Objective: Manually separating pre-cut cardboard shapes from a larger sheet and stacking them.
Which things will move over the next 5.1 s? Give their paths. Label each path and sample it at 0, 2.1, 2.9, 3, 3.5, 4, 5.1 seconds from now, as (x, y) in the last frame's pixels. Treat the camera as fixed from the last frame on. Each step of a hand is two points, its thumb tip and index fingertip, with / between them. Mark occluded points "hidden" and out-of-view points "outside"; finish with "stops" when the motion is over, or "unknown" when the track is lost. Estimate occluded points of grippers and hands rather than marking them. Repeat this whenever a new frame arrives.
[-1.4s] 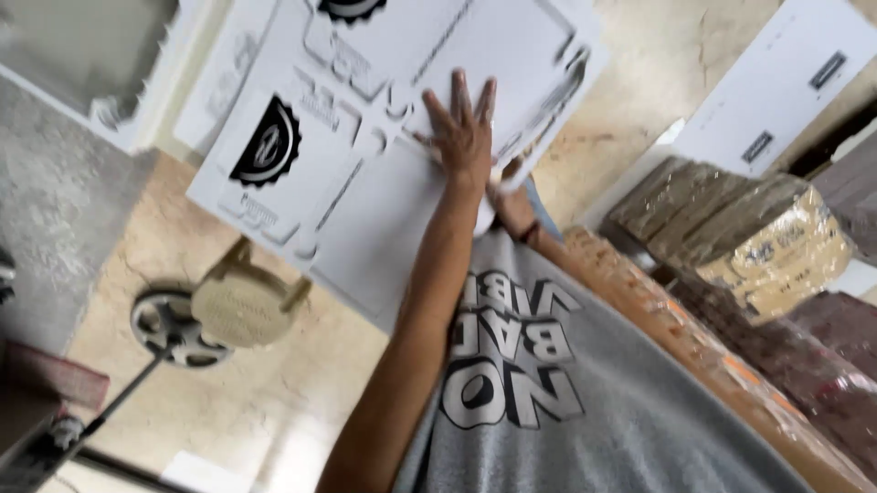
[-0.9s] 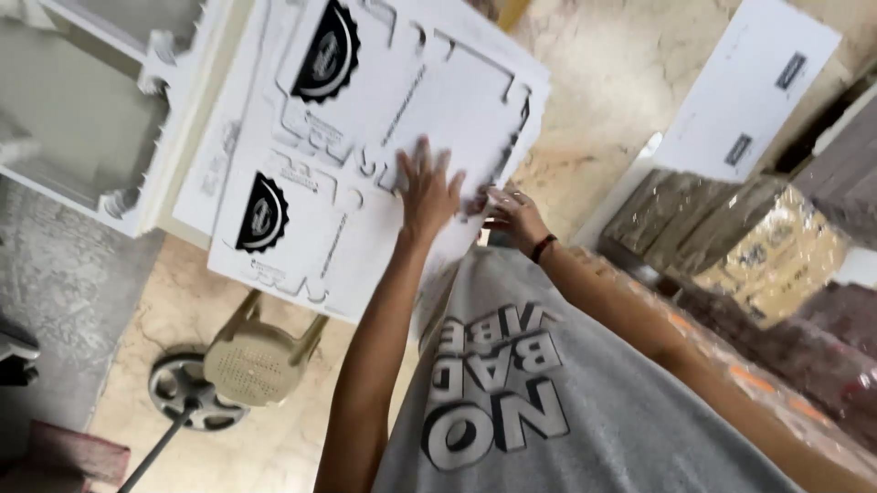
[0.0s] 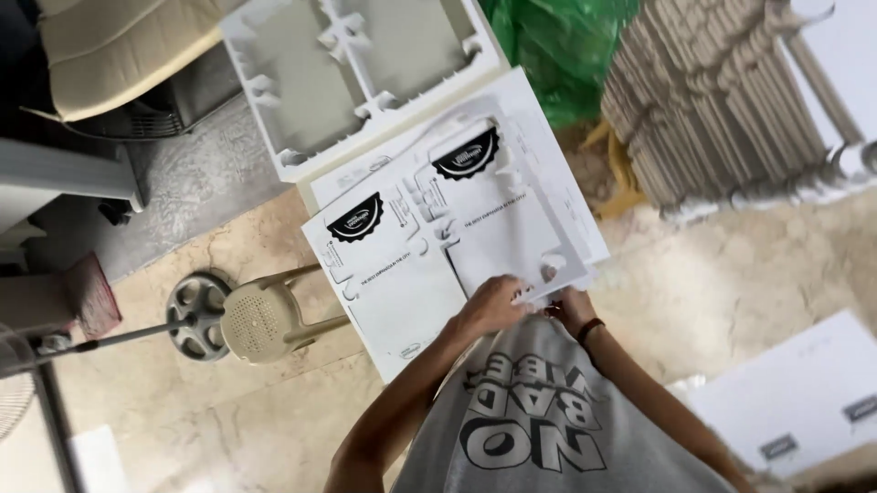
white cardboard cutout frame: (441, 244) (439, 233) (435, 242) (448, 232) (448, 222) (441, 236) (443, 242)
white printed cardboard box blanks: (386, 277) (389, 265) (378, 270) (392, 260) (394, 244) (389, 259) (391, 264)
left hand: (531, 315)/(527, 299) (384, 366)/(377, 387) (355, 365)/(342, 340) (370, 353)/(356, 330) (382, 329)/(362, 312) (377, 345)/(357, 331) (452, 317)/(449, 268)
right hand: (554, 281)/(550, 281) (852, 182)/(831, 153) (504, 316)/(500, 316) (520, 331)/(510, 301) (477, 294)/(486, 300) (469, 305)/(485, 311) (464, 317)/(459, 327)

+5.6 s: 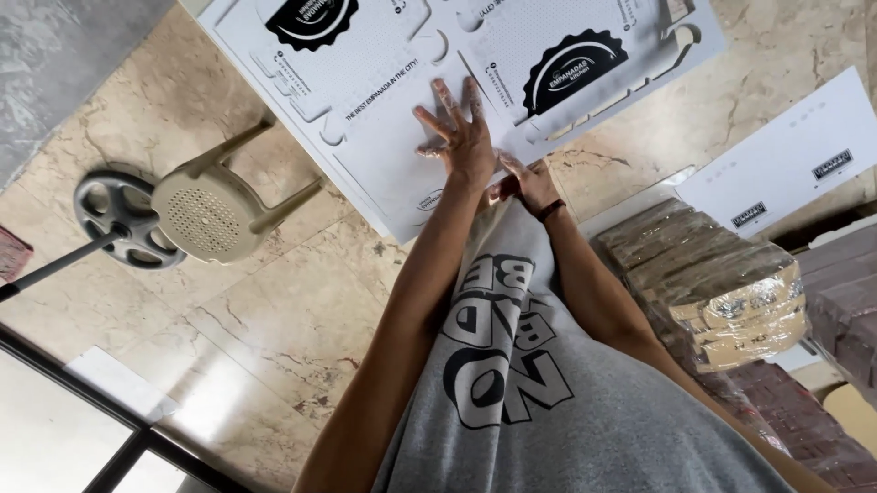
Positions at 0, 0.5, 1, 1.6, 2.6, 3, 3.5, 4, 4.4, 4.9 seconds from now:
white cardboard cutout frame: (454, 38) (454, 34) (452, 45) (469, 63) (480, 146) (461, 55) (461, 43) (451, 36) (450, 37) (459, 30)
left hand: (465, 151)/(470, 79) (508, 167)/(467, 82) (458, 148)/(468, 93) (394, 196)/(434, 160) (383, 166)/(438, 143) (389, 183)/(428, 143) (390, 210)/(347, 190) (380, 210)/(336, 179) (389, 219)/(369, 204) (370, 190)/(328, 167)
right hand: (497, 154)/(492, 186) (495, 155)/(493, 171) (497, 169)/(506, 158) (432, 207)/(433, 231) (403, 220)/(399, 240) (405, 219)/(401, 236) (577, 126)/(558, 145) outside outside outside

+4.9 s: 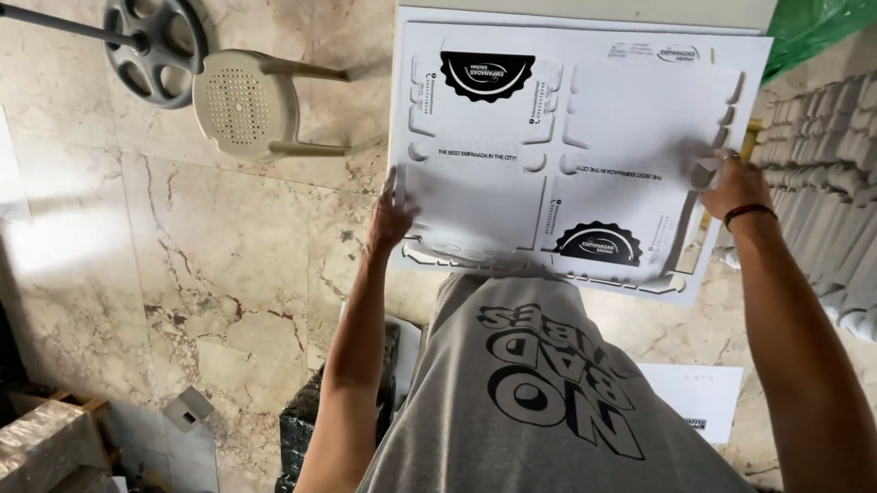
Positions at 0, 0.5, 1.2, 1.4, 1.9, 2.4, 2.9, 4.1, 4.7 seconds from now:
white cardboard cutout frame: (552, 162) (562, 164) (564, 171) (575, 166) (567, 156) outside outside outside outside
white printed cardboard box blanks: (480, 156) (480, 155) (474, 152) (474, 152) (474, 152) (474, 152) (474, 152) (474, 152) (461, 212)
left hand: (408, 206)/(392, 165) (407, 143)/(410, 123) (381, 127)/(395, 99) (344, 125)/(356, 83) (407, 172)/(415, 144) (340, 22)/outside outside outside (456, 120)/(472, 97)
right hand: (712, 196)/(710, 155) (770, 204)/(749, 175) (798, 173)/(796, 141) (864, 179)/(859, 139) (725, 205)/(740, 175) outside outside unknown

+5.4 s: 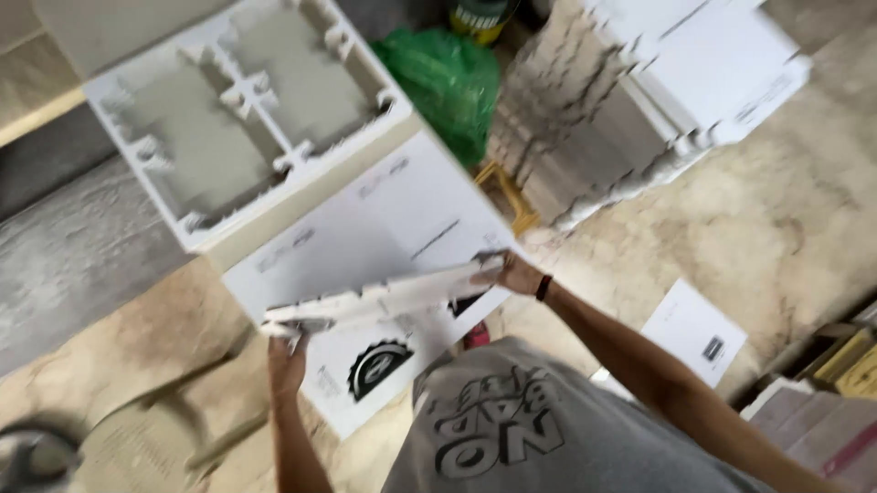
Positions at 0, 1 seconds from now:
white printed cardboard box blanks: (384, 294) (715, 50)
left hand: (311, 326)/(292, 312) outside
right hand: (476, 280)/(482, 257) (760, 71)/(773, 90)

